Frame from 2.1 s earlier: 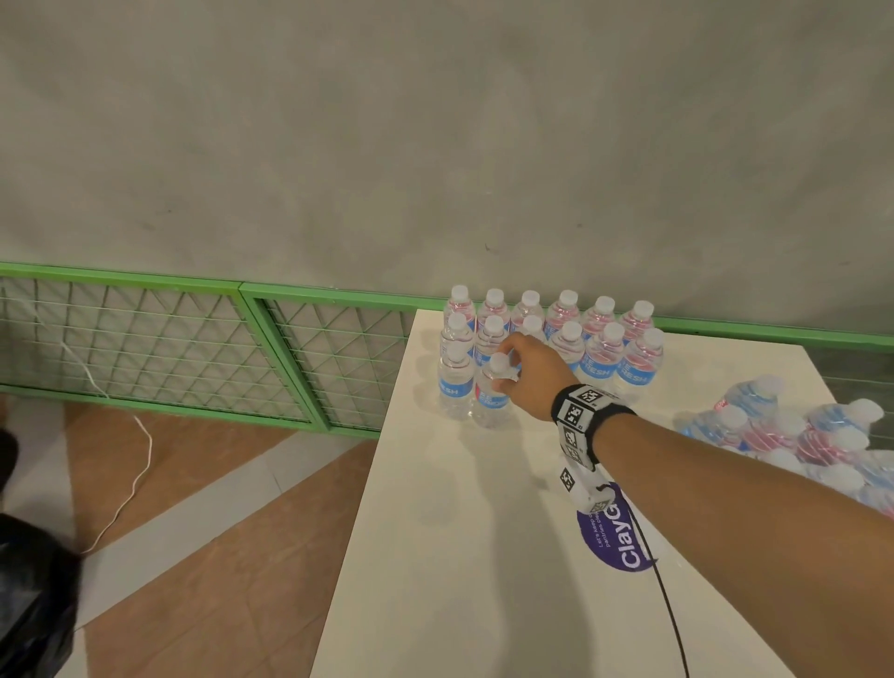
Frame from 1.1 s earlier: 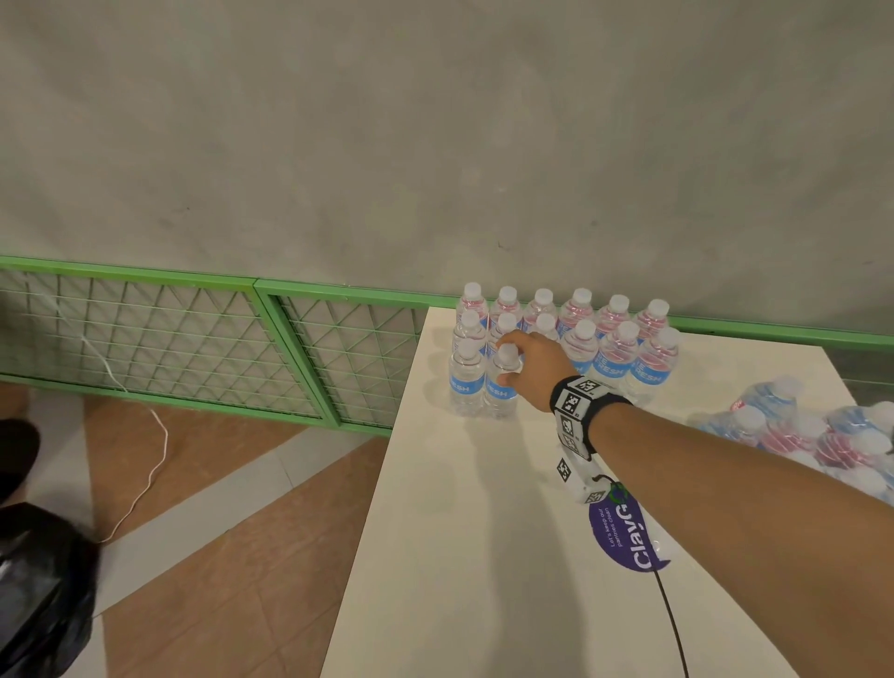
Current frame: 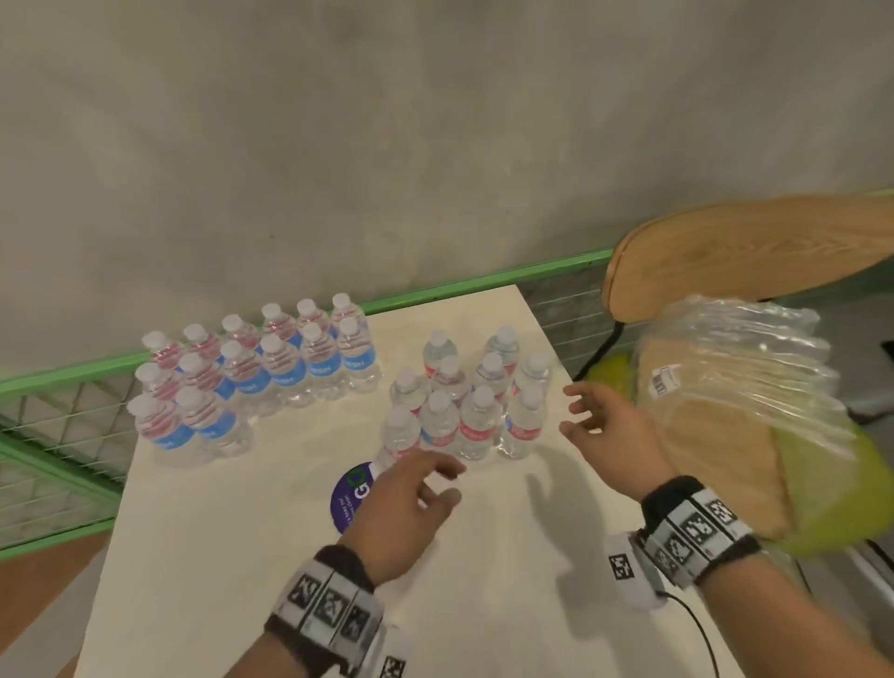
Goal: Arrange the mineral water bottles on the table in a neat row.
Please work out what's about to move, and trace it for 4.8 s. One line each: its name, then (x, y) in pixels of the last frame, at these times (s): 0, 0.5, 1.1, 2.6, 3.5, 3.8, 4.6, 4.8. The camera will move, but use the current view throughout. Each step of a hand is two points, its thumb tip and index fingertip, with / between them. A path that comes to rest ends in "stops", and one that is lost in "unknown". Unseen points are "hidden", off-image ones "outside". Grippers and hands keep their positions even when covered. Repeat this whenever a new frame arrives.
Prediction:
small clear water bottle: (522, 421) (531, 428) (457, 498) (248, 401) stops
small clear water bottle: (478, 424) (493, 426) (388, 513) (177, 491) (180, 491) (179, 491) hidden hidden
left hand: (457, 497)/(467, 476) (493, 415)/(499, 399) (380, 490)/(389, 462) (169, 479)/(168, 454) stops
right hand: (563, 424)/(564, 392) (534, 421)/(530, 395) (448, 480)/(443, 447) (241, 400)/(241, 371) (245, 406)/(236, 374) (238, 406)/(239, 374) unknown

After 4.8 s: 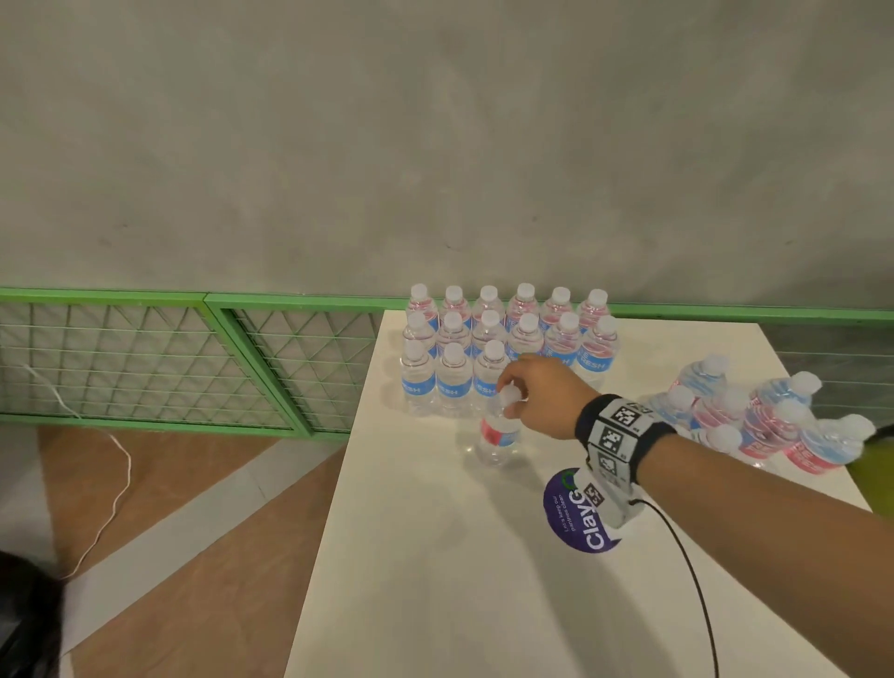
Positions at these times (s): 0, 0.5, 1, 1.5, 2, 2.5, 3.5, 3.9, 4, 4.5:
small clear water bottle: (652, 458) (652, 458) (652, 458) (652, 458) (652, 458) (652, 458) (641, 468) (565, 411) (566, 401) (571, 385)
small clear water bottle: (697, 463) (697, 463) (697, 463) (697, 463) (697, 463) (697, 463) (704, 486) (628, 421) (617, 409) (609, 389)

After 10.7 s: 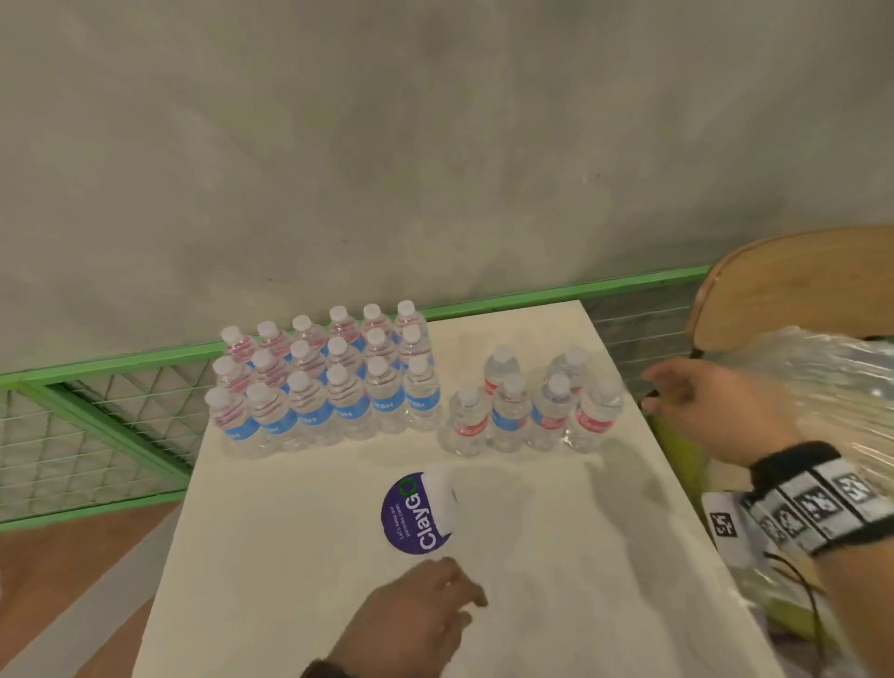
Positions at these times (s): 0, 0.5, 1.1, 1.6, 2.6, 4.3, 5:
small clear water bottle: (550, 411) (560, 403) (517, 475) (224, 508) (238, 458) (225, 456) (225, 456)
small clear water bottle: (595, 414) (594, 417) (582, 486) (304, 503) (273, 453) hidden hidden

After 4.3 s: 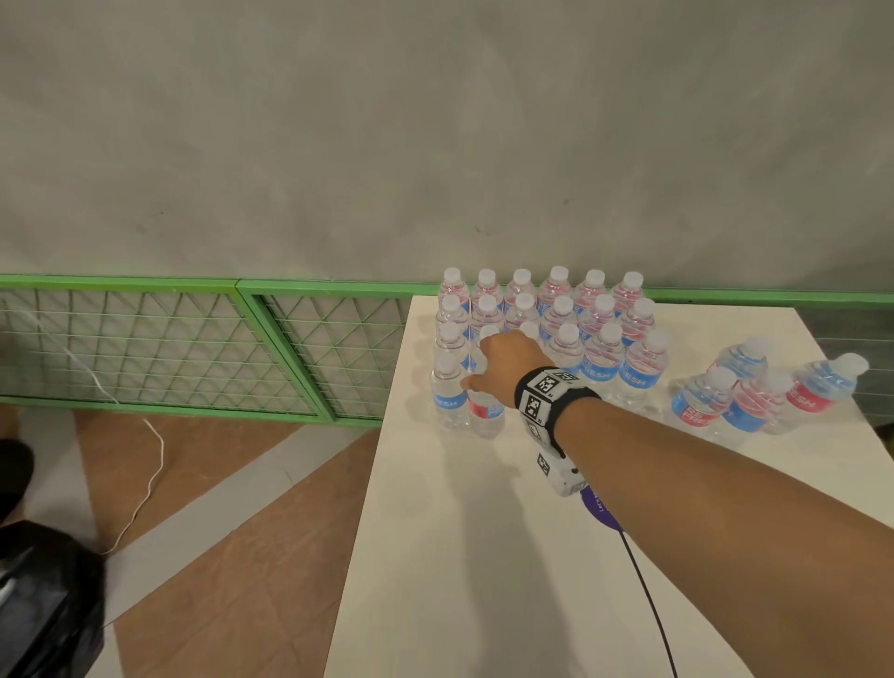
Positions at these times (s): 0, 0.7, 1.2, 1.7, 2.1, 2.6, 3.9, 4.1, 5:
small clear water bottle: (750, 407) (750, 407) (750, 407) (750, 407) (750, 407) (750, 407) (635, 468) (545, 429) (532, 399)
small clear water bottle: (819, 387) (819, 387) (819, 387) (819, 387) (819, 387) (819, 387) (742, 475) (643, 450) (575, 396)

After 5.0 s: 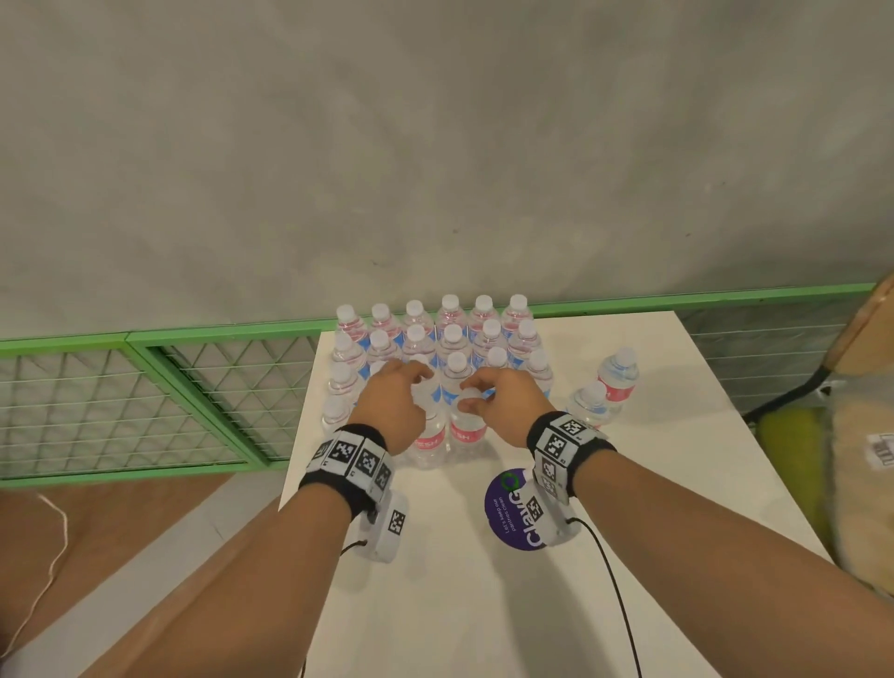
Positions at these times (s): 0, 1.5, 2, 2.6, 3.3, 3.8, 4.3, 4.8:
left hand: (410, 407)/(430, 375) (425, 397)/(428, 381) (429, 405)/(428, 384) (429, 410)/(419, 375) unknown

